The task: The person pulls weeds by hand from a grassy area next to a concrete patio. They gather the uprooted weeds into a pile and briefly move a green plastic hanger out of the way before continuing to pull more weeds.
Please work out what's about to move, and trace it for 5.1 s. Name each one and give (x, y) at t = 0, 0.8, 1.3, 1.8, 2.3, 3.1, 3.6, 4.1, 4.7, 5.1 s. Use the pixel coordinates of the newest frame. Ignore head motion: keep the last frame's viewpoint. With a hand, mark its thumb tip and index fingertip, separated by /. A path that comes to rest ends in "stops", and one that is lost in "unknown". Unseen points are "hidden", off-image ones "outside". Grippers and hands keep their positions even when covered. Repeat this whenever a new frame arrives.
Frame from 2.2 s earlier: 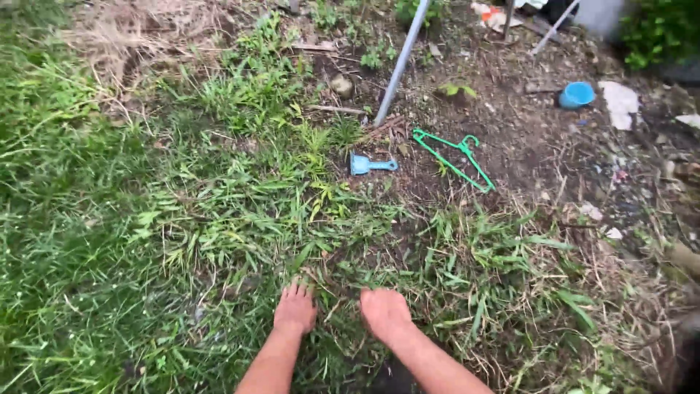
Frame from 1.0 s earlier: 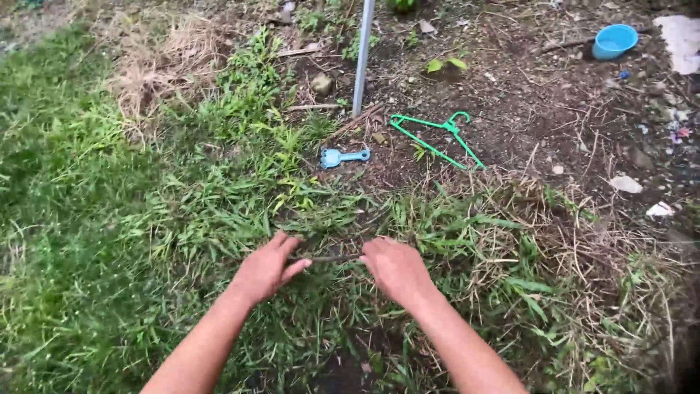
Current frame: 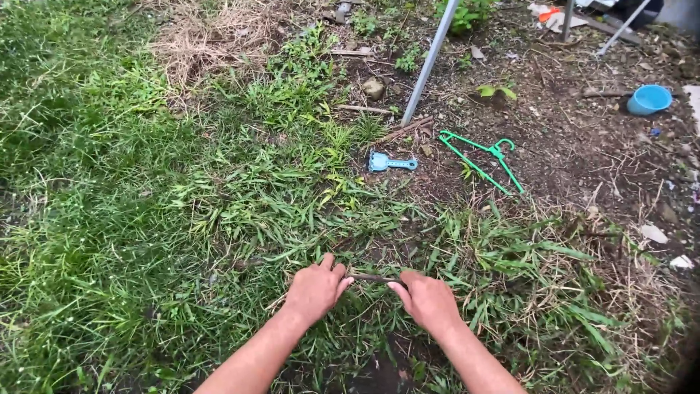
dark brown stick: (372, 278) (524, 207) (505, 245) stops
pale tan twig: hidden hidden hidden (397, 256) (421, 264) (423, 253) (448, 242) (508, 250) (582, 260) (582, 260)
small tuft of grass: hidden hidden hidden hidden hidden hidden hidden hidden (389, 312) (381, 298)
left hand: (353, 281)/(337, 276) (351, 240)/(346, 203) (406, 243)/(414, 205) (403, 239)/(387, 189) (405, 258)/(409, 257) (399, 250)/(406, 254) (414, 254)/(408, 229) (303, 274)/(304, 265) (323, 300)/(325, 289) (353, 299)/(358, 283)
right hand: (391, 283)/(402, 292) (544, 241)/(548, 253) (362, 298)/(363, 257) (410, 276)/(403, 270) (445, 267)/(430, 255) (458, 255)/(460, 229) (491, 257)/(482, 246) (559, 235)/(585, 215) (406, 332)/(405, 329) (407, 303)/(400, 295)

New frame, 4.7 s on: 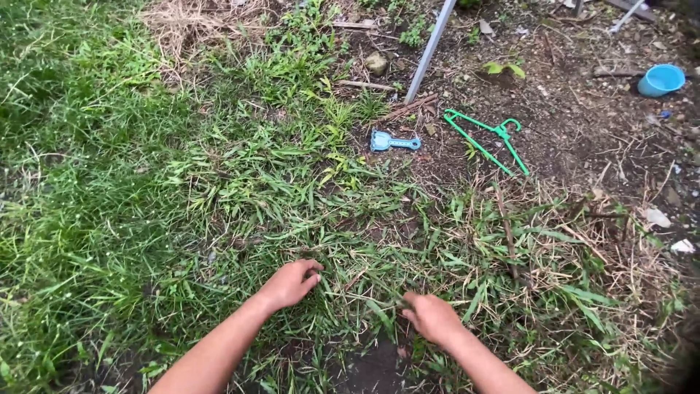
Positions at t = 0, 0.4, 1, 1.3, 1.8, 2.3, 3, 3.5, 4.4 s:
small tuft of grass: (388, 293) (381, 279) (395, 285) (398, 283) (401, 276) (390, 283) (397, 279) (456, 255) hidden
left hand: (322, 281)/(324, 270) (352, 280)/(358, 264) (384, 287)/(378, 297) (386, 287)/(378, 303) (398, 289)/(395, 300) (396, 294)/(393, 306) (396, 286)/(401, 288) (386, 275)/(395, 250) (339, 258)/(348, 237)
right hand: (405, 313)/(404, 310) (407, 285)/(400, 276) (398, 297)/(390, 282) (407, 286)/(401, 280) (409, 279)/(403, 277) (492, 249)/(489, 242) (390, 310)/(389, 263) (465, 259)/(458, 250) (564, 213)/(604, 182)

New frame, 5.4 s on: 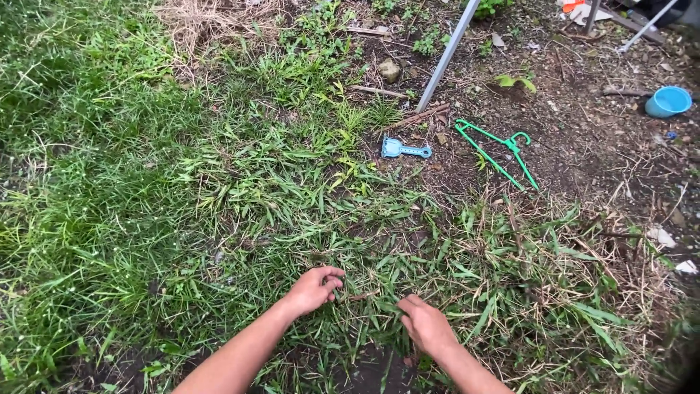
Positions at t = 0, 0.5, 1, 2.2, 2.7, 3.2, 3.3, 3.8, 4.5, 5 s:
broad green grass blade: (394, 309) (402, 268) (557, 229) (578, 252) (578, 252) (578, 252) (578, 252) hidden hidden hidden
green weed sprig: hidden hidden hidden hidden (424, 285) (449, 250) (457, 249) (554, 229) hidden hidden
left hand: (336, 284)/(345, 276) (347, 294)/(355, 285) (351, 296)/(360, 286) (340, 295)/(358, 277) stops
right hand: (404, 318)/(395, 316) (410, 276)/(398, 261) (552, 245)/(549, 236) (404, 317)/(408, 278) (432, 286)/(424, 279) (464, 258)/(454, 248) (472, 252)/(465, 243) (588, 233)/(588, 222) (455, 280)/(452, 263) (443, 359)/(431, 358)

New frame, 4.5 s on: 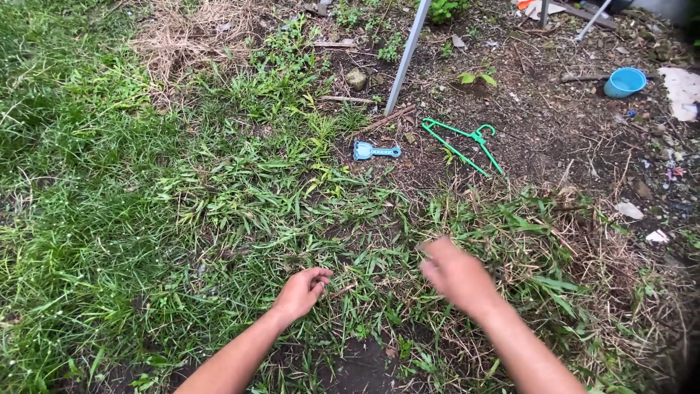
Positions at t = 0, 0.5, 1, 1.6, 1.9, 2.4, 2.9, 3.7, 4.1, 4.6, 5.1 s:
leafy weed clump with long stems: hidden (399, 337) (404, 307) (410, 292) (430, 271) (538, 225) (528, 273) (528, 273) (528, 273) hidden hidden
small bunch of grass leaves: hidden hidden hidden hidden hidden hidden hidden (407, 299) (399, 294) (407, 265) (521, 213)
right hand: (419, 265)/(417, 250) (427, 347)/(416, 348) (404, 299)/(406, 315) (414, 278)/(413, 278) (446, 252)/(442, 249) (591, 218)/(584, 214) (601, 209)/(633, 193) (424, 327)/(413, 320) (408, 308)/(407, 300) (424, 276)/(420, 270) (536, 233)/(542, 227)

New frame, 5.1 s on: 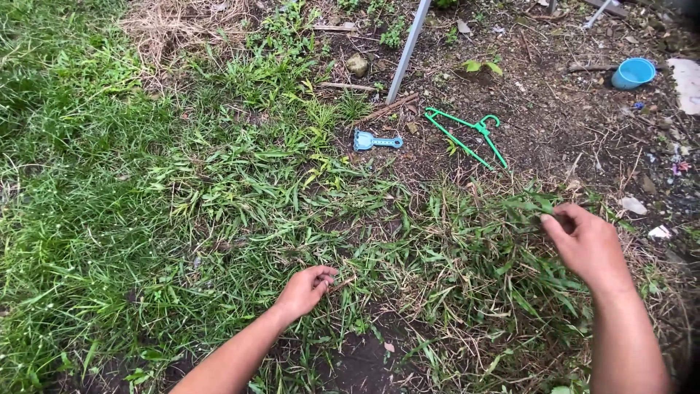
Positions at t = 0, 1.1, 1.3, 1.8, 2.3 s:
handful of grassy weeds: hidden (358, 316) (358, 309) (358, 282) (373, 268)
left hand: (324, 291)/(335, 279) (321, 295)/(335, 280) (321, 294)/(335, 281) (347, 310)/(359, 258) (353, 281)/(362, 290)
right hand: (542, 227)/(548, 221) (375, 336)/(366, 331) (382, 325)/(371, 320) (376, 295)/(368, 292) (397, 277)/(388, 273)

